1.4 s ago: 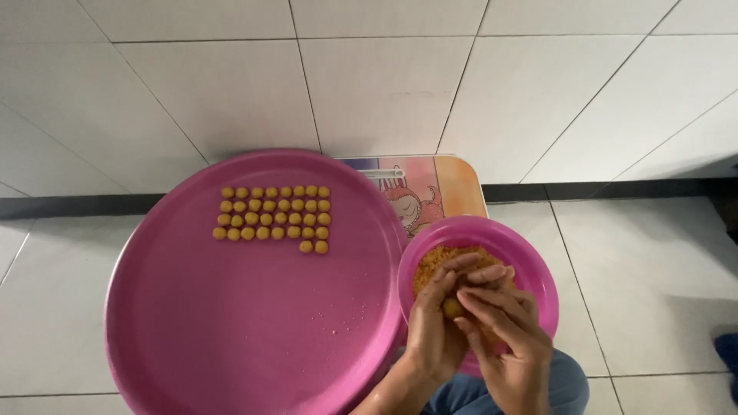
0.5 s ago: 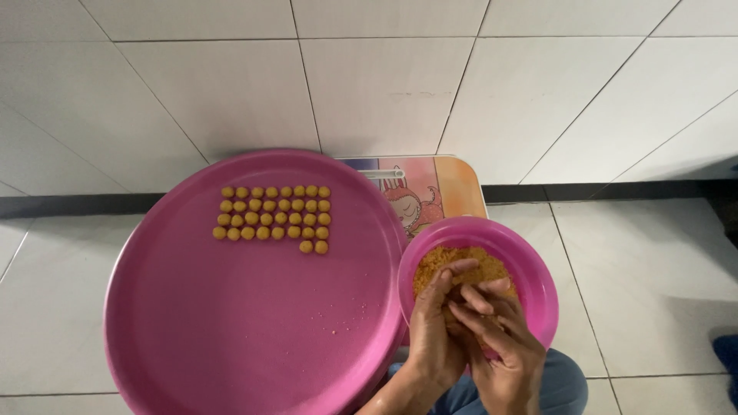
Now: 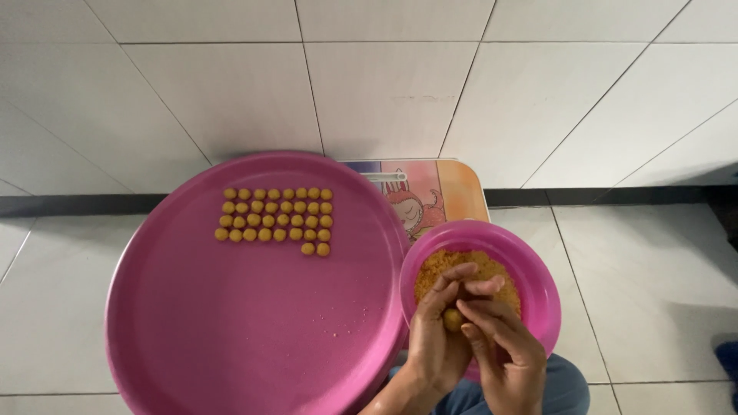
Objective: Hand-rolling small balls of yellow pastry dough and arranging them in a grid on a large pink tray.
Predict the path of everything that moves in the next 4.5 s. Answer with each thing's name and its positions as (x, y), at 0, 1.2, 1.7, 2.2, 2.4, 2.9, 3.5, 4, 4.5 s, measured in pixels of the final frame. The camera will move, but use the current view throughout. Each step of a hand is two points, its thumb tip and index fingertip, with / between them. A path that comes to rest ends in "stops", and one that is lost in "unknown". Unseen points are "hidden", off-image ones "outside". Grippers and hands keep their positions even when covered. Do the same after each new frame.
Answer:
right hand: (467, 326)/(461, 305) (453, 331)/(452, 308) (446, 332)/(451, 310) (458, 334)/(463, 307) (450, 325)/(452, 309) (457, 329)/(458, 304) stops

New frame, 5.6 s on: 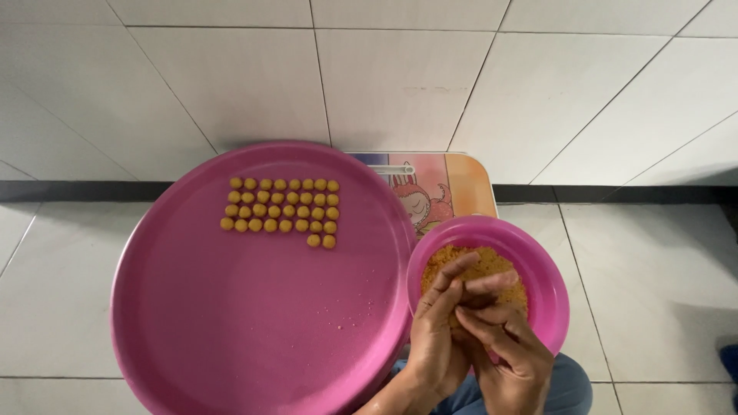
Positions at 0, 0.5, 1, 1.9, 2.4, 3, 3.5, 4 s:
small yellow dough ball: (454, 318) (450, 317) (450, 319) (457, 312) (461, 308) (467, 308) (461, 315) (462, 312)
left hand: (459, 280)/(476, 260) (459, 280)/(468, 254) (465, 289)/(473, 258) (462, 278)/(480, 257) (469, 272)/(479, 248) (469, 275)/(488, 254) (475, 283)/(487, 262) (474, 282)/(484, 254)
right hand: (453, 330)/(461, 309) (455, 330)/(467, 304) (455, 325)/(458, 313) (456, 325)/(455, 307) (472, 321)/(478, 299) (471, 314)/(477, 301) (460, 322)/(466, 307) (472, 324)/(477, 303)

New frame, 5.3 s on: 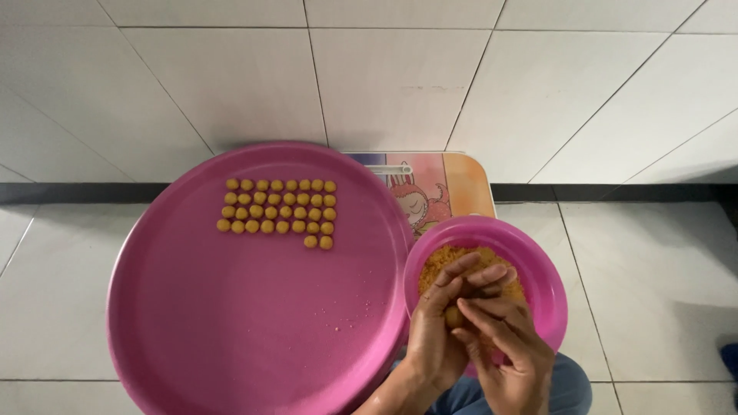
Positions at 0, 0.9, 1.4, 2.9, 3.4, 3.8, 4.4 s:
left hand: (460, 280)/(479, 259) (462, 280)/(476, 259) (463, 281)/(471, 252) (465, 282)/(472, 255) (467, 288)/(476, 263) (462, 284)/(477, 258) (461, 292)/(473, 275)

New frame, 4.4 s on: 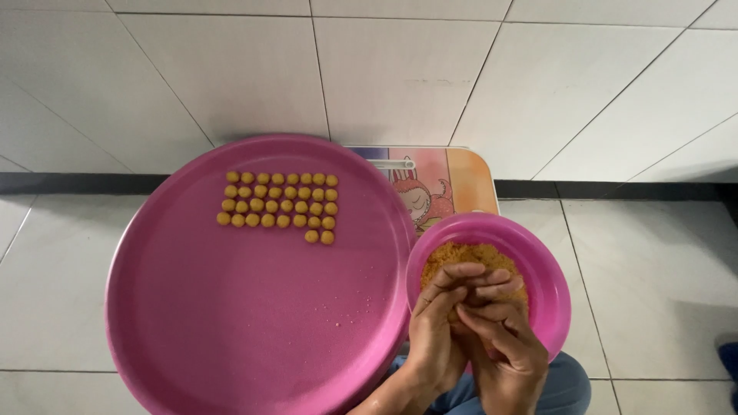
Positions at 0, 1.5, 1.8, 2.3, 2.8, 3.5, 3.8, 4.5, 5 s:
left hand: (466, 291)/(479, 274) (450, 275)/(479, 260) (464, 287)/(478, 260) (462, 284)/(474, 268) (467, 279)/(475, 259) (469, 285)/(479, 265) (468, 291)/(479, 276) (453, 275)/(477, 260) (459, 279)/(481, 263)
right hand: (452, 324)/(462, 308) (460, 326)/(471, 308) (472, 332)/(477, 311) (450, 326)/(457, 305) (462, 331)/(470, 304) (460, 333)/(471, 306) (446, 328)/(462, 312) (452, 328)/(451, 313) (455, 327)/(464, 303)

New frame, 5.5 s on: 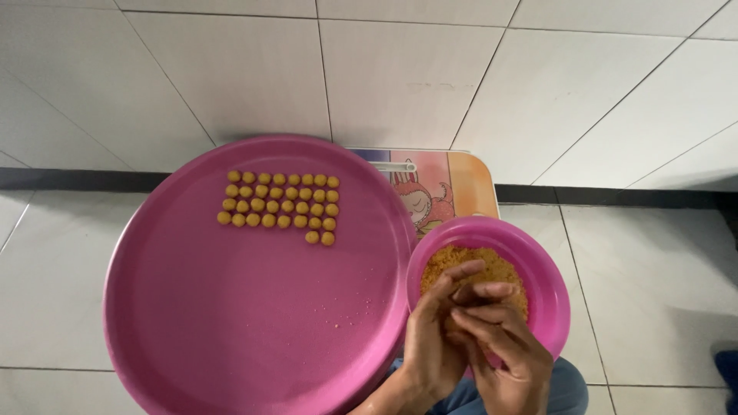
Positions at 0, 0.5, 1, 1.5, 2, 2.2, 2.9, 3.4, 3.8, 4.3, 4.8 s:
small yellow dough ball: (452, 324) (453, 325) (498, 304) (504, 298) (508, 291) (475, 292) (292, 237) stops
left hand: (453, 277)/(480, 268) (452, 276)/(486, 271) (480, 289)/(491, 256) (507, 303)/(498, 262) (467, 320)/(459, 283) (395, 323)/(392, 297) (228, 335)/(224, 314) (205, 336)/(219, 317) (209, 334)/(217, 317) (228, 335)/(227, 316) (229, 338)/(229, 315)
right hand: (461, 329)/(455, 313) (458, 334)/(455, 308) (503, 310)/(508, 289) (500, 302)/(516, 287) (499, 301)/(507, 278) (470, 314)/(478, 278) (289, 247)/(287, 224) (292, 247)/(286, 223) (304, 239)/(305, 222) (321, 273)/(315, 251) (311, 253)/(315, 227)

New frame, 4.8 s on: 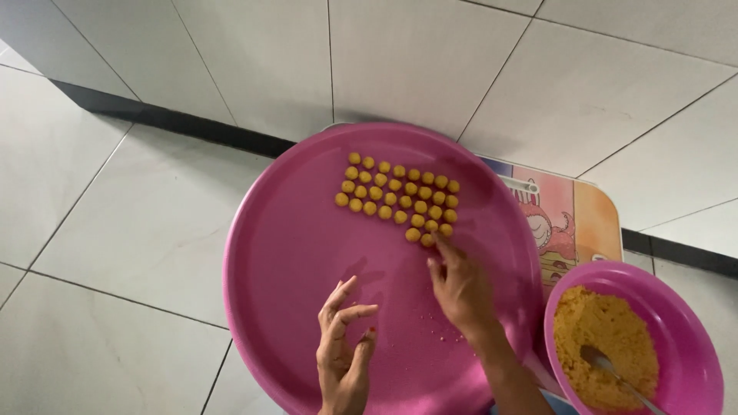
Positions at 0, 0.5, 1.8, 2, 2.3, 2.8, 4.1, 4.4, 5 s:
metal spoon: (613, 372) (613, 372) (613, 372) (613, 372) (613, 372) (613, 372) (595, 364) (595, 362) (627, 355)
left hand: (371, 336)/(377, 314) (374, 330)/(378, 315) (413, 344)/(418, 328) (434, 347)/(444, 330) (472, 346)/(479, 331) (448, 270)/(461, 264) (450, 265)/(459, 257) (450, 265)/(458, 257) (491, 310)/(504, 302)
right hand: (431, 258)/(436, 231) (490, 312)/(469, 290) (477, 346)/(479, 338) (620, 362)/(628, 348) (654, 381)/(643, 365) (644, 378)/(640, 363) (603, 387)/(610, 369) (604, 390)/(609, 369) (654, 388)/(640, 365)

